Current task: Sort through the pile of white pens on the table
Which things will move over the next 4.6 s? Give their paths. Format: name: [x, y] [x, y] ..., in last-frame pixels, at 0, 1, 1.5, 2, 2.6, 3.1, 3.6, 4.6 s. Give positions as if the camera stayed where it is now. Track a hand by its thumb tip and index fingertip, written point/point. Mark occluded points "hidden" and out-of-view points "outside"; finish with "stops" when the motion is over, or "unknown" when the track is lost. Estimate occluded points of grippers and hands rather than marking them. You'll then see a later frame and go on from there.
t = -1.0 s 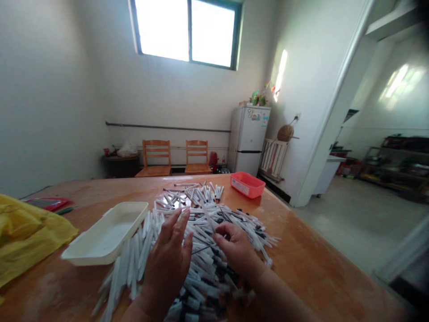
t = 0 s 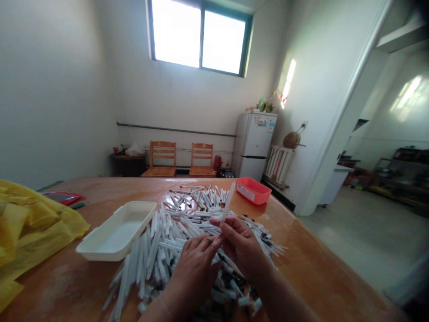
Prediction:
white pen with black tip: hidden hidden hidden hidden [211, 236] [198, 241] [199, 244] [206, 238]
left hand: [216, 264]/[225, 237] [188, 231]/[186, 219] [177, 224]/[167, 211] [183, 228]/[179, 217] [184, 222]/[187, 216] [189, 227]/[196, 227] [185, 224]/[187, 230] [194, 230]/[197, 231]
right hand: [224, 225]/[219, 226] [228, 202]/[231, 204] [219, 195]/[222, 194] [229, 199]/[232, 198] [225, 250]/[226, 252] [211, 248]/[203, 265] [209, 261]/[214, 268] [225, 235]/[218, 253]

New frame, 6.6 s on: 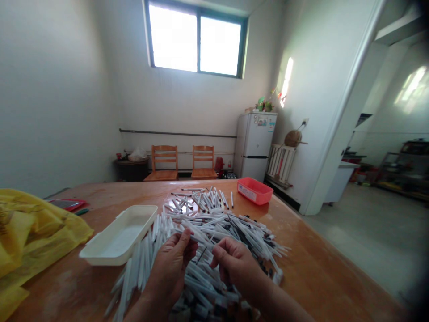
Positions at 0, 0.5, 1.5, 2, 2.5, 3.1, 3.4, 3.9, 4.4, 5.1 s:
white pen with black tip: [232, 199] [232, 199] [232, 199] [232, 199] [221, 212] [193, 245] [194, 245] [200, 244] [206, 241] [203, 242]
white pen with black tip: [202, 241] [201, 240] [187, 240] hidden hidden hidden hidden hidden hidden hidden
left hand: [193, 232]/[191, 235] [191, 231]/[189, 234] [189, 243]/[195, 233] [181, 233]/[182, 227] [177, 229]/[177, 225] [177, 225]/[186, 221] [184, 227]/[189, 229] [188, 230]/[189, 229] [198, 233]/[200, 234] [193, 233]/[193, 233]
right hand: [215, 247]/[216, 257] [218, 245]/[218, 249] [237, 230]/[235, 233] [234, 199]/[237, 199] unknown

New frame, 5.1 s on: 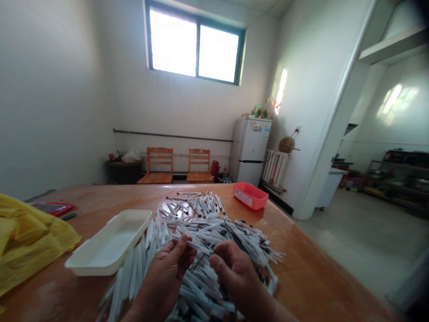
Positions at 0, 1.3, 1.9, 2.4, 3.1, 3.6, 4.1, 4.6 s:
white pen with black tip: [200, 250] [200, 250] [196, 248] [160, 228] hidden hidden hidden hidden
white pen with black tip: hidden hidden hidden hidden hidden [219, 203] [208, 229] [191, 254]
left hand: [190, 240]/[189, 240] [192, 240]/[191, 244] [188, 236]/[185, 245] [169, 230]/[168, 230] [198, 264]/[210, 256] [193, 268]/[207, 259] [183, 235]/[187, 227] [179, 234]/[184, 235]
right hand: [214, 255]/[216, 265] [212, 262]/[217, 264] [217, 259]/[215, 251] [227, 252]/[226, 256] [232, 214]/[232, 216] [222, 209]/[225, 208] [218, 235]/[218, 237] [205, 262]/[198, 281]

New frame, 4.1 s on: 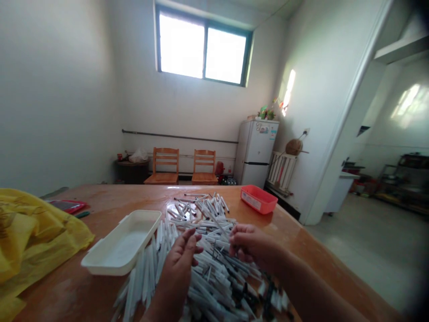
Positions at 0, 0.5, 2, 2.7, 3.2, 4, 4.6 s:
white pen with black tip: [221, 233] [206, 258] [208, 255] [220, 254] [219, 254] [217, 255] [215, 255]
left hand: [198, 238]/[199, 230] [194, 237]/[198, 238] [196, 239]/[192, 234] [210, 246]/[208, 246] [208, 247]/[207, 246] stops
right hand: [231, 240]/[231, 241] [221, 268]/[214, 287] [230, 265]/[234, 277] [237, 250]/[230, 273] [233, 255]/[230, 270] [230, 259]/[231, 268] [229, 263]/[231, 269]

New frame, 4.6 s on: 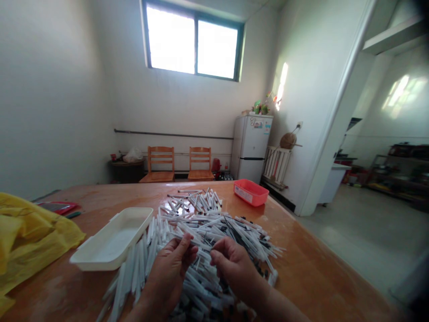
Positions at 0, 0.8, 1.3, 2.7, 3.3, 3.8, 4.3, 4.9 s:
white pen with black tip: [200, 246] [164, 231] hidden hidden hidden hidden hidden hidden
white pen with black tip: hidden hidden hidden [216, 196] [216, 196] [216, 196] [219, 194] [196, 245]
left hand: [191, 238]/[190, 239] [169, 228]/[169, 228] [187, 250]/[195, 235] [203, 255]/[199, 254] [201, 255]/[199, 243] [199, 255]/[196, 243] [199, 252]/[199, 243] [184, 230]/[189, 226]
right hand: [213, 252]/[215, 258] [227, 244]/[226, 250] [231, 234]/[230, 238] [210, 247]/[205, 239] [221, 205]/[220, 209] [217, 201]/[220, 199] [220, 199]/[223, 199] [211, 250]/[203, 265]

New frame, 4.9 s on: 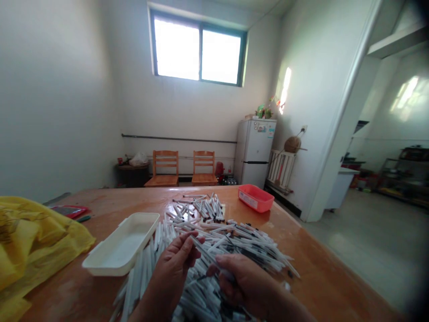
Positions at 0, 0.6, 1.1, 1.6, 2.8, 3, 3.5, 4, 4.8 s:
white pen with black tip: [204, 253] [207, 256] [208, 257] [209, 253] stops
left hand: [193, 238]/[198, 233] [197, 240]/[194, 256] [200, 243]/[201, 252] [200, 240]/[199, 235] [200, 243]/[198, 248] [201, 243]/[199, 248] [201, 243]/[198, 248] [200, 241]/[198, 251] [204, 243]/[201, 249]
right hand: [220, 258]/[212, 274] [217, 272]/[225, 287] [218, 271]/[226, 287] [223, 266]/[228, 279] [226, 256]/[227, 273] [229, 251]/[227, 270] [225, 257]/[227, 261] [225, 264]/[228, 266] [225, 264]/[223, 260]

